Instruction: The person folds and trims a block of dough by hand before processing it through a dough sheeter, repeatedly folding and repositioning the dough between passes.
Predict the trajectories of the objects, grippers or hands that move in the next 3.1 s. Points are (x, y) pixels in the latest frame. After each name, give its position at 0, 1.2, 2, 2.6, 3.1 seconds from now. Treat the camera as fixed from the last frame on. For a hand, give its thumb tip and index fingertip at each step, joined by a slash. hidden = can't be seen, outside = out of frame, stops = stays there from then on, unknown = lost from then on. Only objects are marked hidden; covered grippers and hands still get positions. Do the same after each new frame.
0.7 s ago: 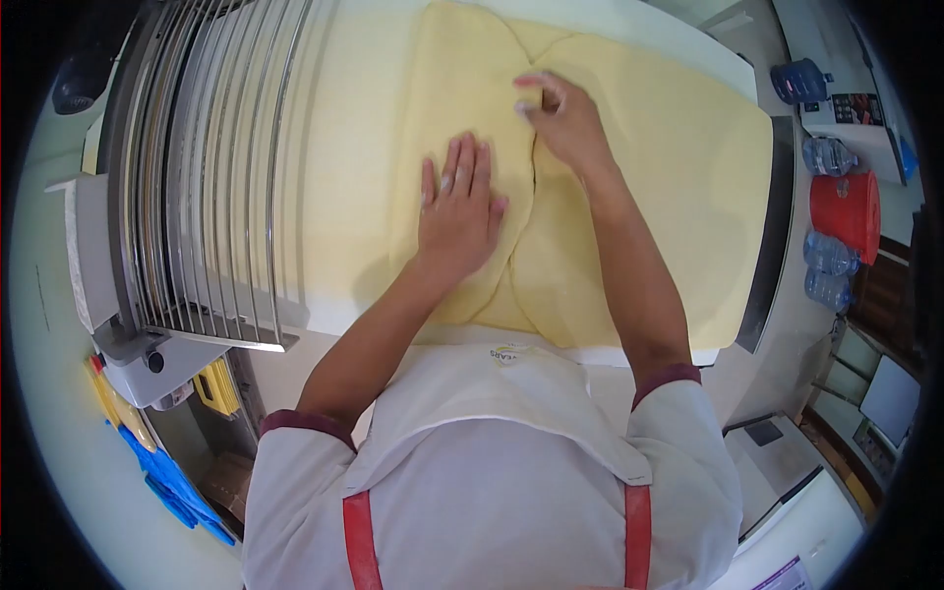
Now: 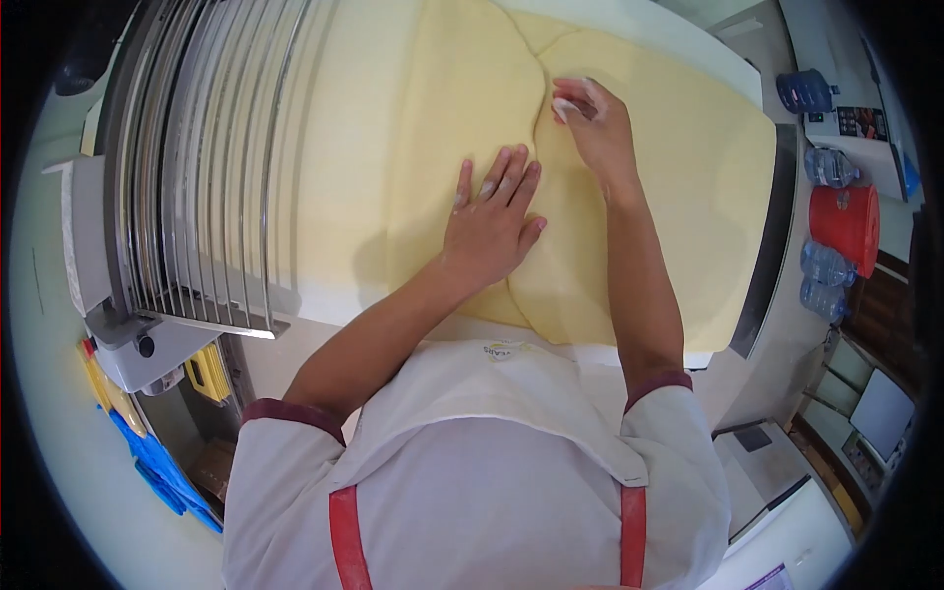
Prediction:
folded pale yellow dough: (583, 180) (583, 181) (579, 175) (567, 189) (557, 216)
left hand: (539, 221)/(533, 167) (508, 109)/(489, 120) (541, 109)/(517, 114) (432, 138)/(406, 92) (426, 123)/(405, 81)
right hand: (559, 106)/(558, 87) (550, 76)/(528, 71) (554, 122)/(562, 84) (503, 227)/(514, 180) (488, 289)/(514, 246)

